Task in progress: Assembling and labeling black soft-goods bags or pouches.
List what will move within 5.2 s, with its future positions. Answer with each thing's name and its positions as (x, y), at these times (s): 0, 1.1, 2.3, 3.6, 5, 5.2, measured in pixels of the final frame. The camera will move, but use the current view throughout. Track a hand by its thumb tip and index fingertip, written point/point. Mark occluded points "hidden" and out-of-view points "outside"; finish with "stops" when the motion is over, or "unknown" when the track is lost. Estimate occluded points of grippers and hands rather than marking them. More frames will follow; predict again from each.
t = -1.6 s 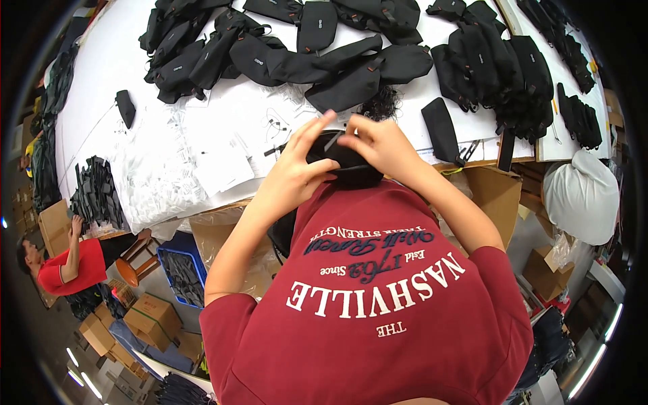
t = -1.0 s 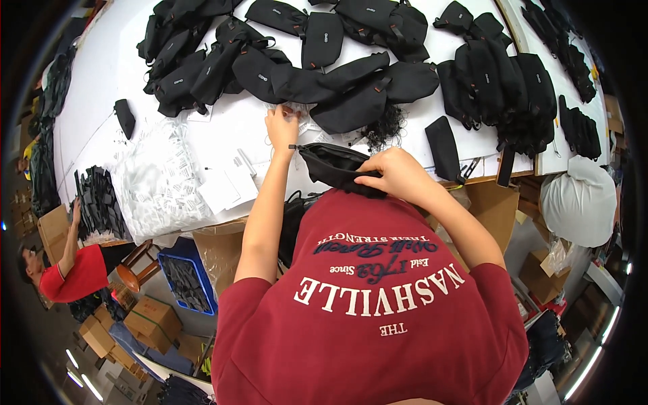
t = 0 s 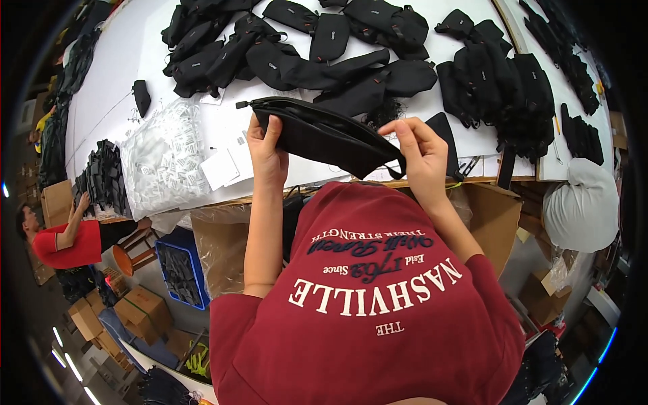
black zippered pouch: (329, 138) (345, 159) (299, 143) (358, 185) (456, 142) (456, 142)
black card hang tag: hidden hidden hidden hidden (290, 208) (315, 229)
left hand: (267, 116)/(273, 105) (321, 86)/(335, 96) (235, 96)/(256, 93) (321, 191)/(319, 168) (270, 193)/(269, 187) (316, 222)/(317, 207)
right hand: (394, 126)/(383, 133) (354, 149)/(359, 140) (355, 189)/(348, 175) (396, 174)/(389, 163) (336, 173)/(337, 166) (332, 162)/(334, 160)

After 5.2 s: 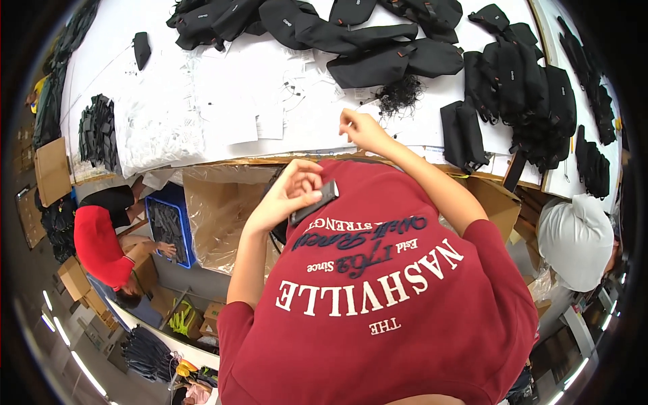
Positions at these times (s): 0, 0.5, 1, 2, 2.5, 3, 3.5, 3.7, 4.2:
black zippered pouch: (368, 69) (368, 69) (368, 69) (373, 69) (345, 112) (352, 124) (371, 147) (373, 150) (372, 152)
black card hang tag: (315, 201) (333, 153) (339, 142) (419, 129) (407, 132) (390, 135) (397, 127) (398, 128) hidden
thin black tag string: hidden (357, 131) (356, 120) (432, 109) (358, 113) (375, 120) (390, 138) stops
left hand: (317, 195)/(319, 178) (331, 150)/(333, 135) (345, 140)/(349, 115) (389, 66)/(387, 60) (336, 117)/(334, 113) (332, 122)/(331, 118) (377, 139)/(376, 134) (381, 144)/(380, 140) (382, 149)/(380, 146)
right hand: (341, 130)/(343, 129) (366, 135)/(368, 133) (363, 127)/(368, 124) (437, 109)/(431, 115) (368, 122)/(366, 117) (384, 131)/(385, 123) (408, 135)/(405, 127) (405, 141)/(403, 133) (396, 140)/(401, 132)

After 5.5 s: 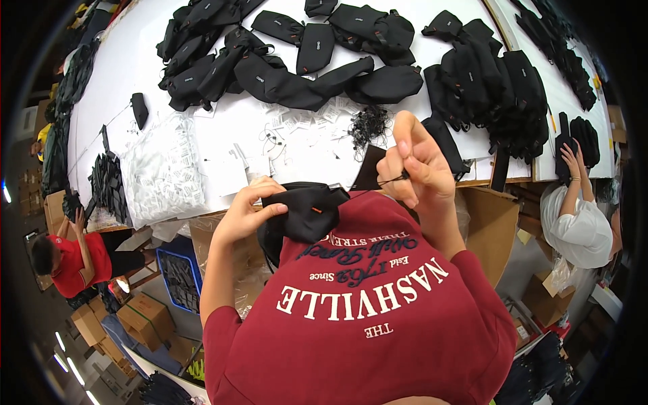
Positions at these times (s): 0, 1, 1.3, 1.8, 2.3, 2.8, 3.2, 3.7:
black zippered pouch: (307, 211) (269, 204) (278, 193) (310, 196) (328, 169) (333, 162) (354, 149) (314, 145)
black card hang tag: (370, 168) (317, 206) (380, 129) (356, 103) (315, 135) hidden hidden hidden
thin black tag string: (397, 177) (343, 141) (334, 135) hidden hidden hidden hidden hidden
left hand: (285, 213)/(284, 200) (253, 215)/(253, 206) (262, 200)/(257, 198) (297, 215)/(287, 208) (317, 186)/(311, 173) (302, 119)/(299, 120) (299, 113)/(296, 110) (276, 129)/(279, 115)
right hand: (411, 160)/(405, 151) (322, 209)/(310, 201) (399, 123)/(382, 112) (362, 93)/(357, 110) (324, 141)/(339, 143) (357, 179)/(359, 172) (377, 165)/(377, 157) (352, 164)/(356, 158)

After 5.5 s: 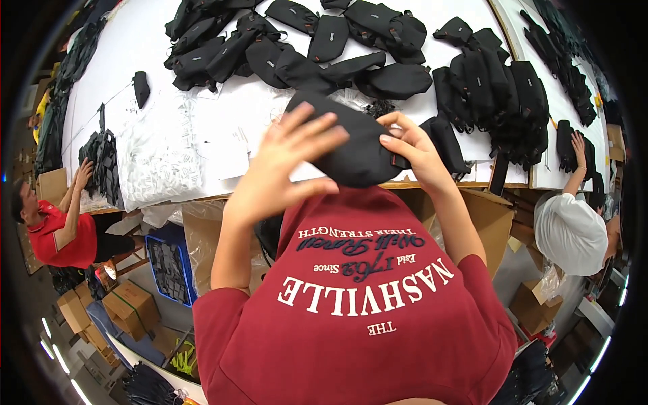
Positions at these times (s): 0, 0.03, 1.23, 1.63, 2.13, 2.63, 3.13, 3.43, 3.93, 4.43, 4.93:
black zippered pouch: (349, 144) (343, 127) (346, 149) (365, 162) (469, 130) (462, 137) stops
black card hang tag: hidden hidden hidden hidden hidden (227, 151) (225, 162) (227, 158) (288, 128) (333, 137) (344, 163)
thin black tag string: hidden hidden hidden hidden hidden hidden hidden (385, 109) (372, 113) (349, 119) (346, 130)
left hand: (330, 191)/(333, 147) (336, 200)/(341, 159) (319, 144)/(312, 112) (350, 154)/(344, 137) (234, 135)/(217, 134) (231, 150)/(223, 151) (222, 152)/(212, 151) (232, 155)/(222, 153) (283, 121)/(277, 110) (344, 132)/(345, 114) (339, 130)/(340, 130)
right hand: (380, 140)/(369, 132) (383, 138)/(374, 128) (385, 154)/(379, 118) (396, 153)/(394, 154) (469, 166)/(474, 150) (385, 155)/(386, 152) (356, 154)/(358, 153) (385, 109)/(389, 109) (376, 116)/(379, 114) (353, 124)/(357, 119) (350, 129)/(348, 139)

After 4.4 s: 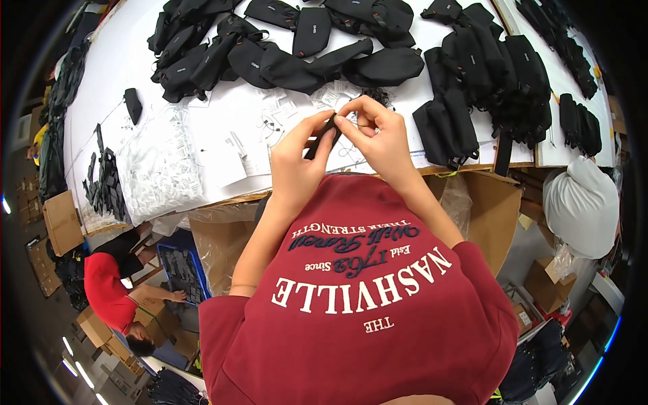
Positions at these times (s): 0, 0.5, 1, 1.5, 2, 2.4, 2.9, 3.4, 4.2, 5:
black zippered pouch: (291, 71) (291, 71) (288, 76) (302, 106) (306, 125) (313, 136) (327, 160) (325, 157) hidden (300, 168)
black card hang tag: (321, 138) (336, 161) (350, 135) (333, 128) (338, 151) (349, 137) (339, 132) (343, 124) hidden (365, 142)
thin black tag string: (335, 116) (335, 127) (364, 115) (330, 122) (320, 133) (336, 132) (344, 136) (339, 137) (341, 139) (341, 125)
left hand: (331, 131)/(331, 112) (329, 128)/(330, 127) (327, 89)/(326, 78) (309, 130)/(306, 126) (311, 138)/(310, 135) (308, 137)/(311, 134) (336, 143)/(338, 139) (335, 143)/(334, 145) (338, 145)/(336, 145) (290, 160)/(302, 140)
right hand: (340, 122)/(344, 115) (340, 125)/(339, 136) (369, 112)/(366, 119) (336, 125)/(337, 124) (331, 136)/(328, 132) (359, 127)/(354, 121) (353, 130)/(346, 127) (349, 128)/(344, 133) (343, 136)/(346, 140) (346, 116)/(340, 123)

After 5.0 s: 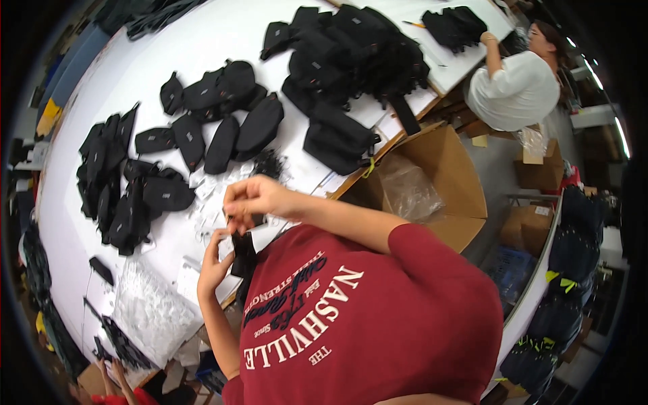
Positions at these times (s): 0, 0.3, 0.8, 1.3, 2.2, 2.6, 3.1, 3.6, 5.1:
black zippered pouch: (244, 255) (242, 262) (242, 258) (247, 256) (248, 261) (252, 259) (256, 255) (250, 259) (230, 209)
black card hang tag: (255, 217) (229, 215) (231, 209) (267, 210) (307, 193) (321, 185) (266, 142) (244, 169) hidden
thin black tag string: (230, 218) (236, 205) (243, 199) (262, 202) (284, 205) (294, 200) hidden hidden hidden
left hand: (232, 255)/(230, 234) (231, 264)/(225, 259) (228, 263)/(227, 262) (233, 267)/(229, 268) (236, 266)/(231, 268) (243, 267)/(238, 270) (248, 269)/(240, 268) (245, 274)/(235, 272) (217, 213)/(200, 204)
right hand: (227, 209)/(229, 215) (234, 193)/(239, 201) (241, 187)/(245, 197) (262, 230)/(240, 216) (303, 197)/(282, 182) (318, 191)/(311, 181) (285, 136)/(280, 142) (242, 153)/(250, 169) (261, 216)/(261, 207)

